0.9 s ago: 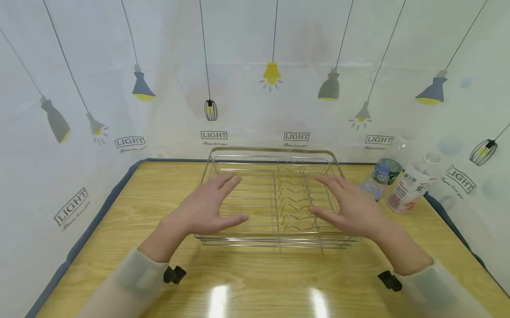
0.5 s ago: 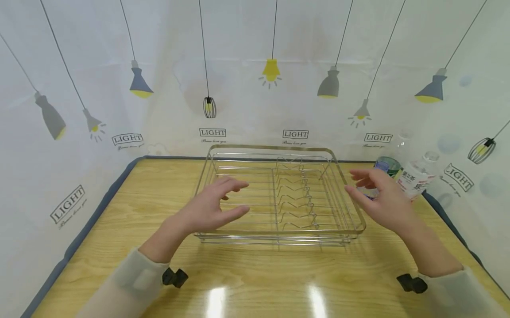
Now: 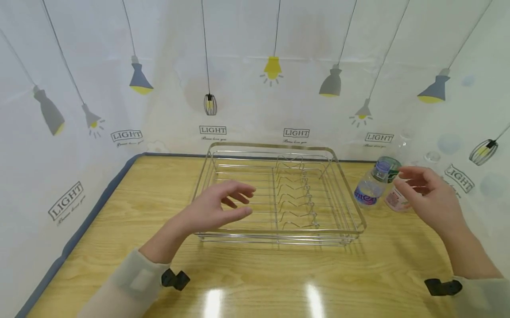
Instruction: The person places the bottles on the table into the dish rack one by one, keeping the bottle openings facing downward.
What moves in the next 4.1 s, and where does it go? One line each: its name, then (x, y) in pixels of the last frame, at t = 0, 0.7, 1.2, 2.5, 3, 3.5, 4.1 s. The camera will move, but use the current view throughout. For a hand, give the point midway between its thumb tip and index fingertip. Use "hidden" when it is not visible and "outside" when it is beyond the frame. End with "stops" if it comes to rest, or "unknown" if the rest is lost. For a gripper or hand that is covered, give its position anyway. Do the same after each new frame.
pink and white peach tea bottle: (409, 186) (409, 186) (409, 186) (423, 182) (415, 170) (371, 171) (321, 179)
left hand: (254, 200) (255, 201) (256, 204) (257, 203) (260, 204) (260, 202) (270, 192)
right hand: (391, 176) (424, 181) (417, 178) (418, 175) (411, 161) (369, 162) (322, 173)

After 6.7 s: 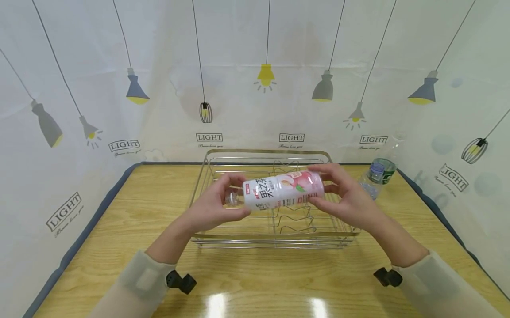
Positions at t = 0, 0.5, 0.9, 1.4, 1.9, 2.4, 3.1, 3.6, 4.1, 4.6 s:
pink and white peach tea bottle: (277, 191) (274, 189) (277, 185) (272, 179) (272, 175) (271, 174) (271, 169) (273, 151) (258, 135) (241, 131)
left hand: (251, 195) (266, 193) (269, 190) (263, 183) (264, 178) (263, 176) (249, 180) (210, 190) (204, 200) (205, 208)
right hand: (307, 184) (302, 182) (297, 176) (299, 164) (282, 169) (277, 168) (278, 162) (280, 144) (265, 130) (249, 126)

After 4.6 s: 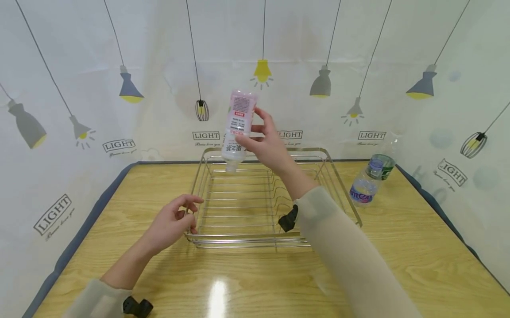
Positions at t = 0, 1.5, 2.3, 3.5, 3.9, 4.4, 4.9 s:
pink and white peach tea bottle: (238, 129) (219, 156) stops
right hand: (246, 124) (226, 148) (228, 152) (232, 147) (235, 131) (244, 113) (286, 131)

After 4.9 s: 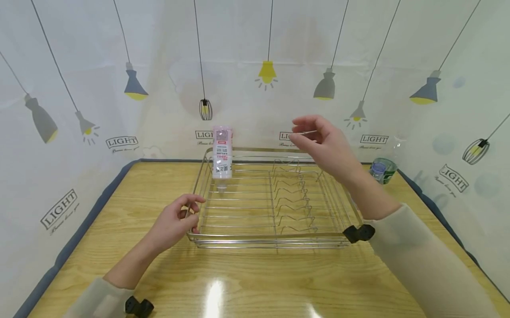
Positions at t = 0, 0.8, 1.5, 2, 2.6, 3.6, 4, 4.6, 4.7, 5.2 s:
clear bottle with green label: (384, 170) (384, 170) (384, 170) (384, 170) (383, 169) (426, 145) (429, 130) (373, 141) (363, 145) (326, 168)
left hand: (206, 205) (206, 205) (205, 205) (205, 206) (206, 206) (205, 206) (206, 204) (203, 195) (205, 193) (235, 183)
right hand: (291, 132) (396, 145) (406, 155) (393, 154) (385, 159) (428, 137) (435, 120) (377, 131) (366, 136) (325, 158)

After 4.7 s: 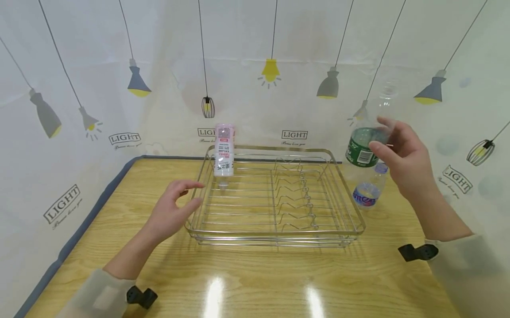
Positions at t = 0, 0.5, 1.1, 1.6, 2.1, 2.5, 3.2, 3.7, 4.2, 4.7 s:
clear bottle with green label: (367, 144) (328, 167) (306, 180) (302, 186) (296, 191) (289, 183) (280, 177) (279, 176) (278, 175) (276, 171)
left hand: (206, 190) (236, 181) (264, 175) (271, 181) (271, 190) (260, 187) (249, 186) (259, 187) (263, 190) (268, 183)
right hand: (370, 135) (327, 156) (299, 175) (291, 185) (285, 191) (295, 177) (309, 165) (305, 156) (297, 150) (291, 147)

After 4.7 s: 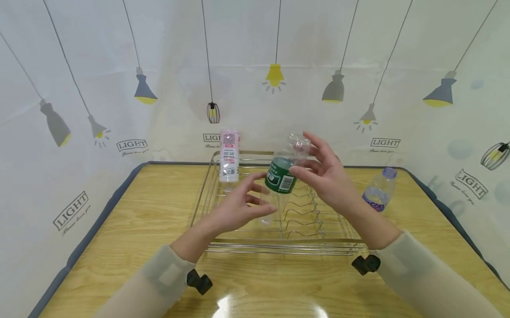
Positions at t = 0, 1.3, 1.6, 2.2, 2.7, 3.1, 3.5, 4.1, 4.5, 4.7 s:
clear bottle with green label: (281, 177) (278, 175) (281, 161) (276, 141) (261, 131) (254, 129) (254, 131) (257, 141) (253, 149) (253, 150)
left hand: (273, 188) (273, 186) (247, 184) (208, 191) (211, 205) (211, 209) stops
right hand: (296, 151) (282, 165) (285, 154) (280, 133) (267, 123) (259, 121) (259, 123) (262, 133) (259, 139) (258, 141)

